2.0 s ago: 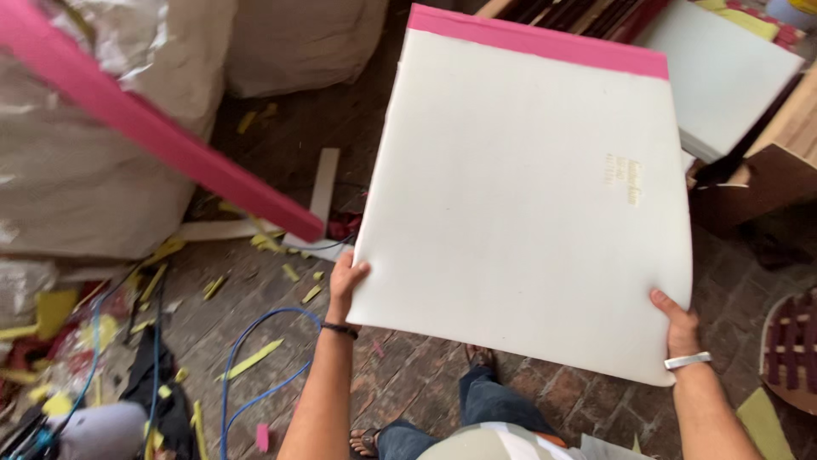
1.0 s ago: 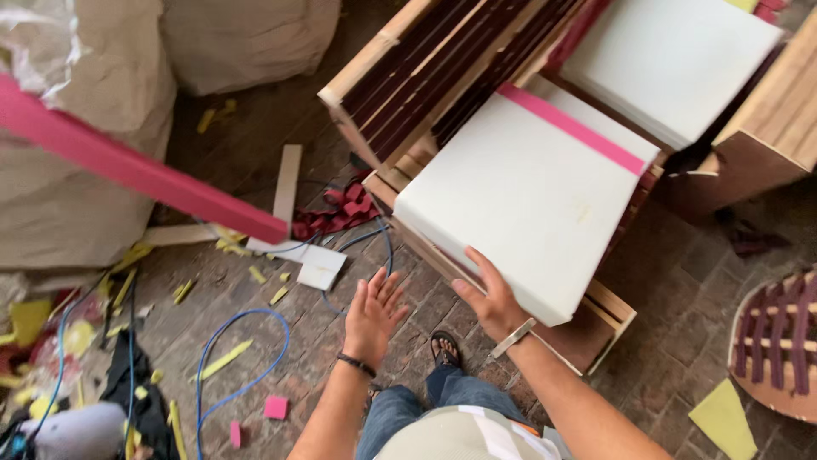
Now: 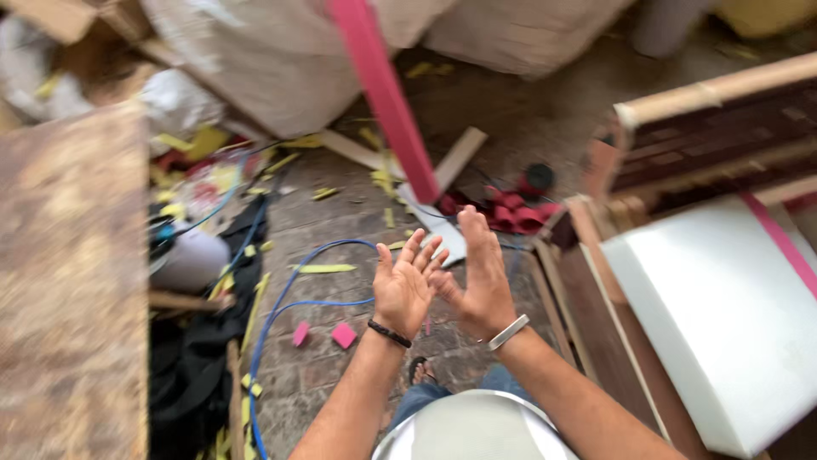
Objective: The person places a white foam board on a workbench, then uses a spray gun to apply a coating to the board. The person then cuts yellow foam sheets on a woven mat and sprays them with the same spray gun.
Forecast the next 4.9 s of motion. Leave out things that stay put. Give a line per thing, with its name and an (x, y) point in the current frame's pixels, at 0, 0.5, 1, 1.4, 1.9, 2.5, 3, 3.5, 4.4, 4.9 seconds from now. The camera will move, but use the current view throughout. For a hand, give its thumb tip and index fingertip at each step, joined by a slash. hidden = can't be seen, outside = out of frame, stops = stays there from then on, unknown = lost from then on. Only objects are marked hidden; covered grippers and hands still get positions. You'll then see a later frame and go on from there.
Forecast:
left hand: (379, 244)/(423, 230) (346, 215)/(387, 194) (264, 370)/(291, 321) outside outside outside outside outside outside outside
right hand: (434, 279)/(468, 215) (361, 255)/(331, 194) (299, 360)/(234, 352) outside outside outside outside outside outside outside

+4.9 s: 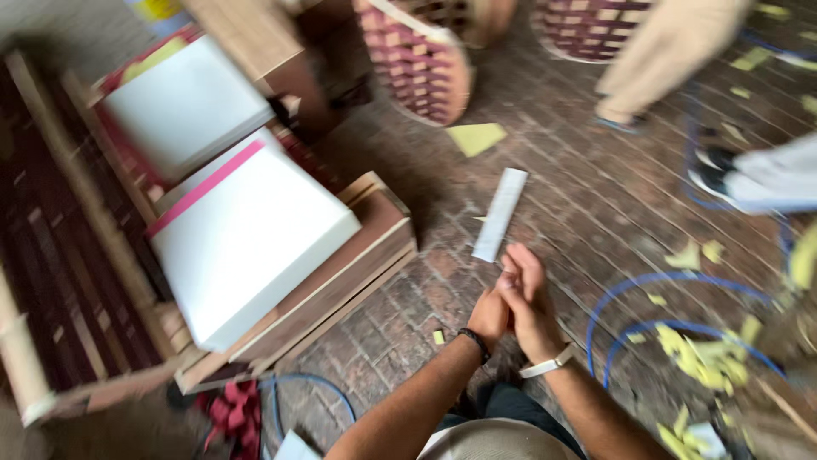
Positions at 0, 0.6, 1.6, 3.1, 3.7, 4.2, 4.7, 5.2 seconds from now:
white foam board with pink edge: (249, 240) (249, 240) (224, 219) outside outside outside outside outside
left hand: (509, 271)/(519, 276) (433, 222)/(444, 222) (331, 263)/(337, 260) outside outside outside outside outside
right hand: (510, 276)/(520, 245) (473, 220)/(467, 218) (351, 252)/(354, 243) outside outside outside outside outside

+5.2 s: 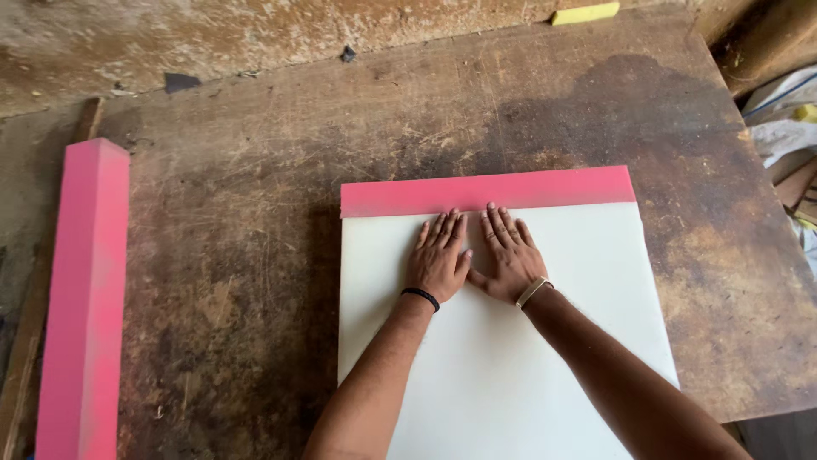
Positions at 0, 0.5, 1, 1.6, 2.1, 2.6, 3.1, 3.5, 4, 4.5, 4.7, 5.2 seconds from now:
white foam board with pink edge: (504, 326) (504, 326) (504, 326) (504, 326) (504, 326) (504, 326) (538, 385) (682, 319) (722, 280) (634, 255) stops
left hand: (468, 250)/(461, 212) (471, 252)/(462, 216) (418, 256)/(409, 224) (411, 255)/(379, 219) (415, 260)/(382, 224) (419, 342)/(391, 309) (390, 429)/(374, 430) (529, 372)/(502, 363) (448, 459)/(446, 441) outside outside outside
right hand: (468, 267)/(483, 213) (462, 269)/(469, 219) (418, 273)/(415, 226) (484, 260)/(515, 208) (528, 255)/(566, 210) (544, 268)/(567, 223) (673, 390)/(685, 402) outside (654, 409)/(700, 363) outside/(478, 428) outside outside

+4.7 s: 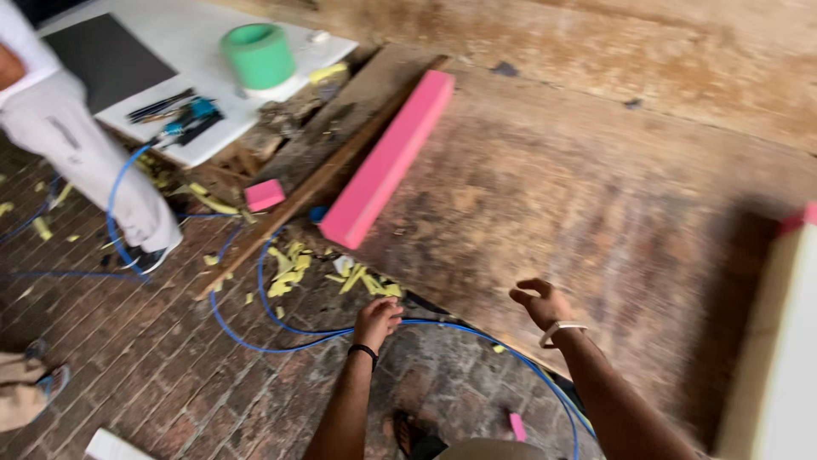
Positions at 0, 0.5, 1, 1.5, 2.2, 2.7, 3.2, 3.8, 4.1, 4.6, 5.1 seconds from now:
metal spray gun with cup: (278, 123) (278, 123) (278, 123) (278, 123) (265, 128) (173, 141) (88, 271) (292, 196) (472, 194) outside outside
blue air hose: (332, 335) (332, 335) (332, 335) (332, 335) (332, 335) (209, 280) (261, 374) (260, 329) (407, 371) (501, 429) (557, 414)
left hand: (391, 301)/(396, 298) (282, 292)/(289, 291) (272, 264)/(276, 265) (249, 223)/(255, 223) (229, 237)/(235, 238) (205, 198)/(202, 201) (132, 314)/(126, 325) (294, 280)/(289, 260) (362, 371)/(363, 372) (511, 435)/(492, 428) (593, 411)/(572, 411)
right hand: (511, 293)/(519, 285) (353, 242)/(376, 226) (347, 197)/(367, 185) (295, 169)/(292, 164) (267, 147)/(279, 126) (163, 148)/(186, 125) (159, 238)/(160, 232) (268, 240)/(291, 212) (440, 231)/(464, 209) (781, 443)/(784, 436) outside

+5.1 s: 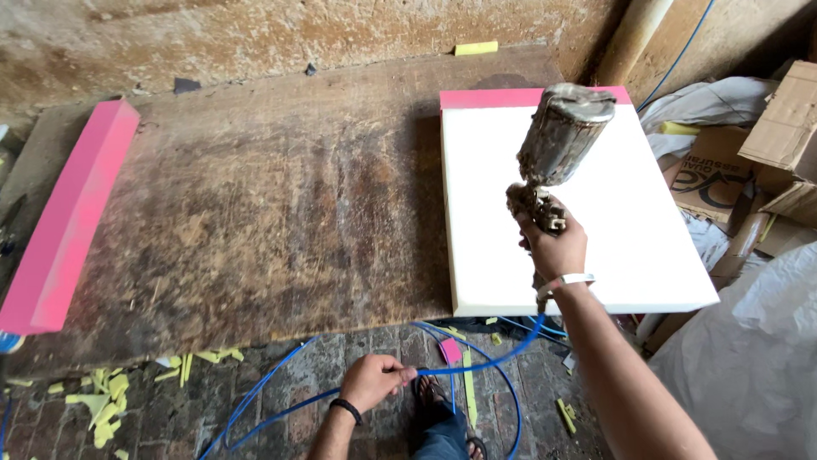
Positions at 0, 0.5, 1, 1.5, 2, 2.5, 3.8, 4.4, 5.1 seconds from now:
metal spray gun with cup: (549, 172) (520, 87) (566, 32) (714, 27) (720, 30) (762, 33) outside outside outside
blue air hose: (434, 372) (437, 305) (480, 270) (554, 258) (560, 265) (573, 261) (595, 302) (578, 378) (564, 444)
left hand: (416, 372)/(404, 382) (419, 302)/(411, 307) (443, 281)/(441, 287) (520, 277)/(515, 285) (529, 279)/(523, 281) (544, 273)/(538, 275) (558, 293)/(548, 284) (540, 366)/(534, 351) (523, 416)/(521, 396)
right hand: (520, 220)/(534, 205) (508, 147)/(520, 130) (536, 90)/(544, 85) (659, 84)/(665, 88) (658, 85)/(658, 89) (694, 86)/(700, 90) (744, 180)/(747, 176) (776, 281)/(795, 261) (776, 384)/(794, 366)

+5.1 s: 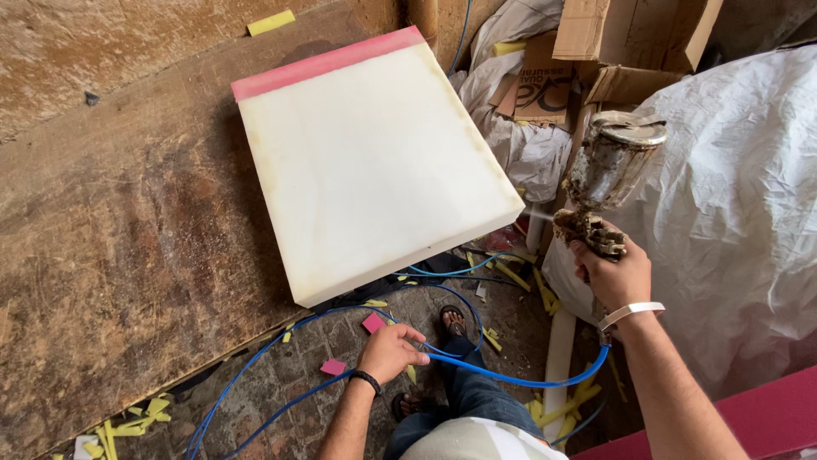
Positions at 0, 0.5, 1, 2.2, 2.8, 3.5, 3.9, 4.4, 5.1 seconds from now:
metal spray gun with cup: (600, 202) (470, 238) (355, 248) (430, 203) (528, 169) (467, 20) (424, 31) (412, 99) (434, 93)
blue air hose: (466, 365) (405, 412) (374, 424) (385, 346) (416, 322) (429, 253) (426, 253) (422, 269) (420, 282)
left hand: (425, 360)/(421, 343) (359, 407)/(356, 386) (331, 438)/(322, 420) (361, 349)/(355, 330) (380, 316)/(379, 299) (405, 287)/(402, 299) (401, 286)/(399, 294) (387, 282)/(380, 278) (384, 299)/(375, 297)
right hand: (576, 245)/(587, 224) (458, 287)/(461, 267) (363, 301)/(366, 273) (434, 247)/(436, 238) (510, 209)/(517, 194) (455, 60)/(460, 50) (421, 70)/(423, 67) (424, 135)/(421, 117) (435, 138)/(434, 118)

